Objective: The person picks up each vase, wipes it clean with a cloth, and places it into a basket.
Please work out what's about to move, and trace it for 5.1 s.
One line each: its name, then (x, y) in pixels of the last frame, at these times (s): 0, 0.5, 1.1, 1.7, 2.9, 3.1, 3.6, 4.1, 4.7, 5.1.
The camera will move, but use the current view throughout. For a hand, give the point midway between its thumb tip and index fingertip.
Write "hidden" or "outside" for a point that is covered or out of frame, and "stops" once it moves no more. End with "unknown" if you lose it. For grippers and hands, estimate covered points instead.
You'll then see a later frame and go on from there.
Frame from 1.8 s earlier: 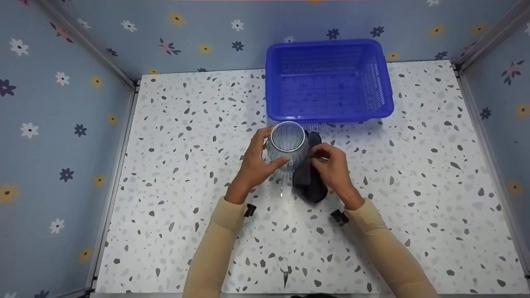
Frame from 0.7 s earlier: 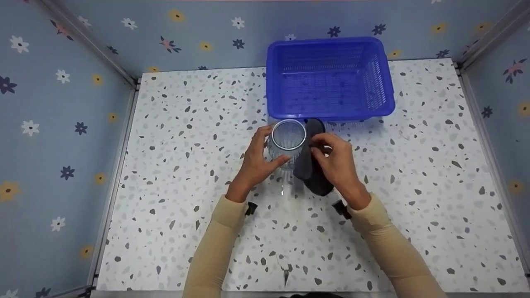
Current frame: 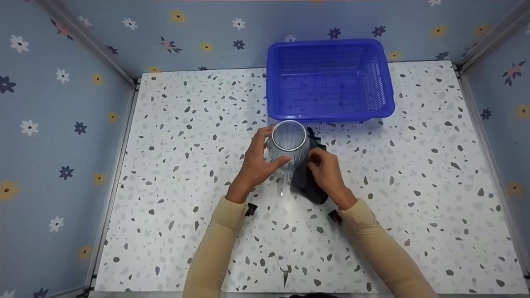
dark gray cloth: (308, 176) (309, 174) (311, 160) (311, 164) (312, 168) (311, 163) stops
right hand: (302, 156) (304, 154) (305, 138) (308, 145) (307, 150) (306, 144) stops

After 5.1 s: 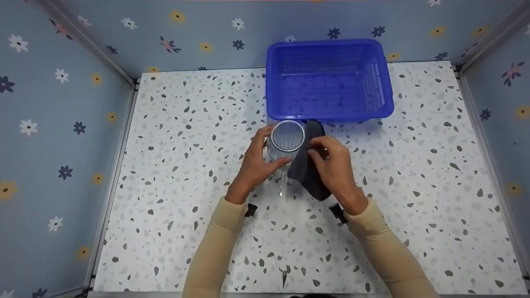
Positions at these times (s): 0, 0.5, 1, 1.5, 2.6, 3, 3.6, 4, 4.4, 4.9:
dark gray cloth: (307, 164) (308, 166) (306, 177) (305, 178) (306, 165) (307, 165) (307, 171) (304, 178) (307, 171) (308, 163)
right hand: (303, 143) (306, 147) (302, 157) (301, 157) (304, 145) (305, 145) (303, 155) (301, 159) (304, 154) (305, 142)

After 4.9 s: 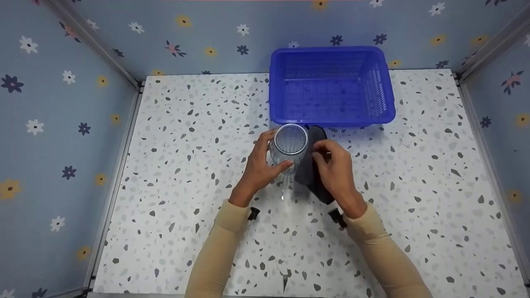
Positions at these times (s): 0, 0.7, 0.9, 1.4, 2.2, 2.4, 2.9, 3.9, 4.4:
dark gray cloth: (311, 166) (310, 169) (310, 174) (305, 183) (311, 169) (310, 167) (310, 168) (308, 180) (311, 166)
right hand: (308, 146) (308, 151) (306, 157) (302, 163) (308, 149) (306, 145) (307, 149) (304, 159) (307, 144)

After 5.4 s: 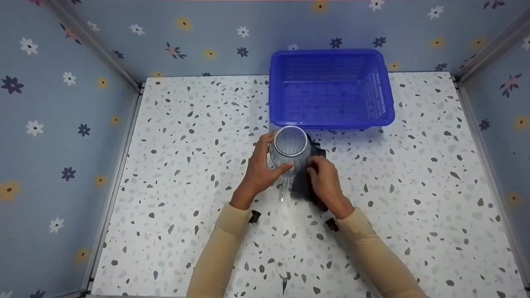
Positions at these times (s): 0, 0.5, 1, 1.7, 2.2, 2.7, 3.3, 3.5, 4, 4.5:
dark gray cloth: (306, 180) (305, 182) (311, 170) (310, 167) (309, 169) (309, 168) (308, 169) (309, 170) (309, 176) (305, 183)
right hand: (304, 161) (303, 162) (308, 149) (307, 147) (307, 147) (306, 148) (305, 147) (305, 148) (306, 159) (302, 164)

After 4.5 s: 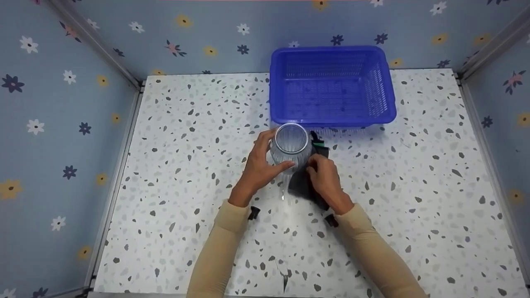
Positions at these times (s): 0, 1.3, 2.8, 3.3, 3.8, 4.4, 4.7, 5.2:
dark gray cloth: (306, 181) (310, 167) (311, 163) (310, 162) (311, 169) (307, 178) (310, 171) (308, 167)
right hand: (303, 162) (307, 147) (308, 145) (307, 143) (308, 152) (304, 159) (307, 153) (306, 145)

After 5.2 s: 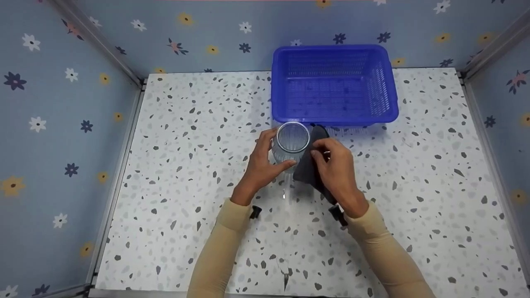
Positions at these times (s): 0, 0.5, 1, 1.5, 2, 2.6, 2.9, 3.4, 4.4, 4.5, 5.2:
dark gray cloth: (310, 166) (311, 170) (307, 180) (311, 170) (312, 160) (312, 165) (309, 175) (308, 176) (311, 161) (311, 163) (307, 177)
right hand: (308, 144) (309, 153) (304, 160) (309, 152) (309, 142) (310, 148) (306, 157) (306, 157) (308, 145) (309, 147) (305, 159)

